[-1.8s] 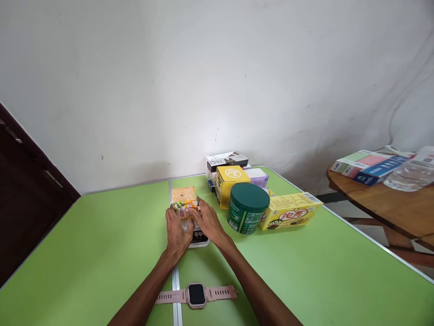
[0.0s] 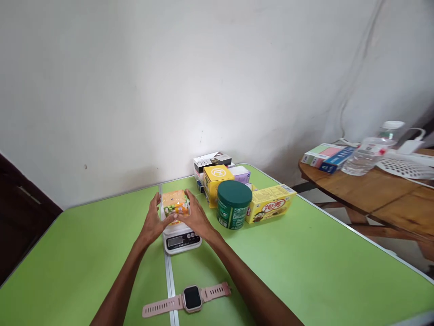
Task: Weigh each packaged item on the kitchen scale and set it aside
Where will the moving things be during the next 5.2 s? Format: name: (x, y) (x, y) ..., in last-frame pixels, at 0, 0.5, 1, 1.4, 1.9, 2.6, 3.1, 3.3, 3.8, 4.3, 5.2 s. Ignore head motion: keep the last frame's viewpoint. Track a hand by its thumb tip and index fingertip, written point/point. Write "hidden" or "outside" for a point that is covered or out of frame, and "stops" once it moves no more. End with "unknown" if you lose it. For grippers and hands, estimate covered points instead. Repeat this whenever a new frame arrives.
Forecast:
orange tissue pack: (174, 207) (181, 215) (286, 234) (283, 223) stops
green lidded jar: (233, 205) (233, 205) (233, 205) (233, 205) (233, 205) (204, 202) (168, 204) (170, 204) (171, 205) (171, 205) (113, 207)
left hand: (174, 215)/(159, 194) (186, 229)/(178, 209) (295, 254)/(276, 222) (284, 236)/(265, 206) (245, 217)/(217, 194) (216, 212)/(192, 193) (178, 206)/(159, 196) (179, 207)/(160, 194) (143, 219)/(145, 217) (163, 223)/(144, 210) (122, 210)/(107, 210)
right hand: (173, 216)/(183, 190) (183, 231)/(187, 197) (290, 247)/(287, 214) (289, 230)/(288, 208) (251, 237)/(252, 220) (222, 228)/(222, 209) (184, 221)/(182, 203) (185, 219)/(183, 203) (202, 215)/(204, 210) (203, 215)/(203, 207) (125, 235)/(128, 212)

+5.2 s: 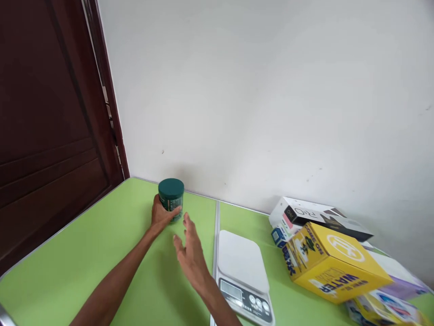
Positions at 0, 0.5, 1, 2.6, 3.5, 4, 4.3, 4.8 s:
orange tissue pack: outside outside outside (247, 245) (244, 247) (244, 247) (244, 245) (188, 196)
green lidded jar: (172, 197) (161, 183) hidden (160, 181) stops
left hand: (180, 206)/(166, 197) (167, 189)/(156, 183) unknown
right hand: (176, 235)/(186, 213) (161, 235)/(164, 219) (214, 278)/(212, 253) unknown

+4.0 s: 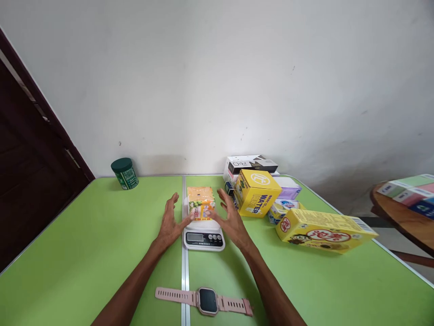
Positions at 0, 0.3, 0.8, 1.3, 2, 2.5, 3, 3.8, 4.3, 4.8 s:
orange tissue pack: (201, 203) (199, 201) (154, 180) (149, 175) stops
long yellow snack box: (325, 232) (325, 232) (325, 232) (325, 232) (325, 232) (318, 233) (311, 234) (205, 206) stops
left hand: (191, 214)/(178, 194) (193, 210)/(190, 191) (134, 188)/(120, 182) (138, 184)/(125, 176) (133, 193)/(118, 186) (182, 214)/(165, 196) (318, 267)/(271, 214) (181, 218)/(173, 203) (171, 213)/(167, 206) (184, 220)/(177, 203)
right hand: (209, 209)/(216, 190) (195, 206)/(198, 190) (152, 184)/(159, 176) (146, 177)/(152, 169) (191, 200)/(188, 188) unknown

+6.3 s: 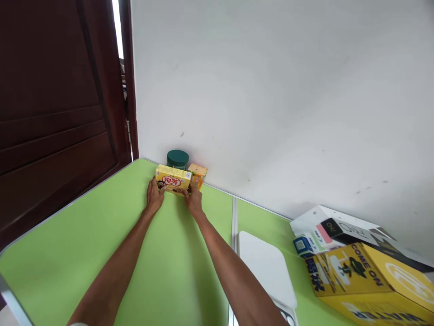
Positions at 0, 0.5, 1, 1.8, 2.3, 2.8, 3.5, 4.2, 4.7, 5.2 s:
yellow WATER box: (372, 285) (372, 285) (372, 285) (382, 289) (396, 281) (293, 256) (282, 254) (298, 262) (212, 203) (200, 194)
left hand: (164, 187)/(158, 176) (164, 188)/(155, 174) (158, 198)/(148, 186) (418, 319)/(348, 255) unknown

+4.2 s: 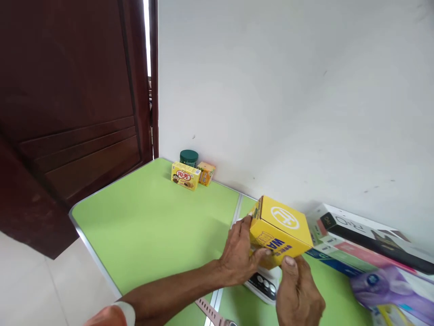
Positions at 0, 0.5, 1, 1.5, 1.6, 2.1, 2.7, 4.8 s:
yellow WATER box: (278, 234) (215, 190) (206, 184) (199, 178) stops
stack of yellow and white soap boxes: (395, 317) (395, 317) (395, 317) (395, 317) (395, 317) (395, 317) outside outside
left hand: (270, 252)/(253, 215) (213, 195)/(205, 182) (183, 186)/(171, 176) (183, 183)/(173, 174) (187, 189)/(178, 179) (186, 203)/(179, 194) (348, 307)/(323, 264) outside
right hand: (289, 256)/(280, 248) (213, 195)/(217, 193) (201, 193)/(208, 193) (199, 188)/(206, 184) (198, 188)/(205, 184) (312, 277)/(341, 272) outside outside

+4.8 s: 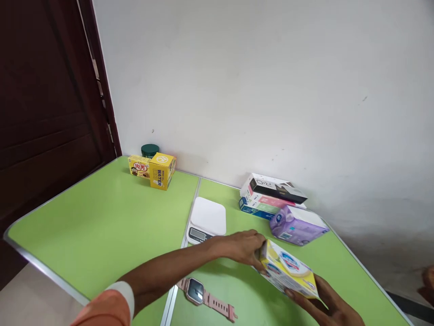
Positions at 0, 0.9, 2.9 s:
stack of yellow and white soap boxes: (288, 272) (209, 211) (137, 178)
left hand: (265, 277)/(263, 253) (190, 215)/(189, 199) (133, 175)/(130, 173)
right hand: (284, 280)/(286, 263) (242, 224)/(241, 219) (138, 179)/(145, 174)

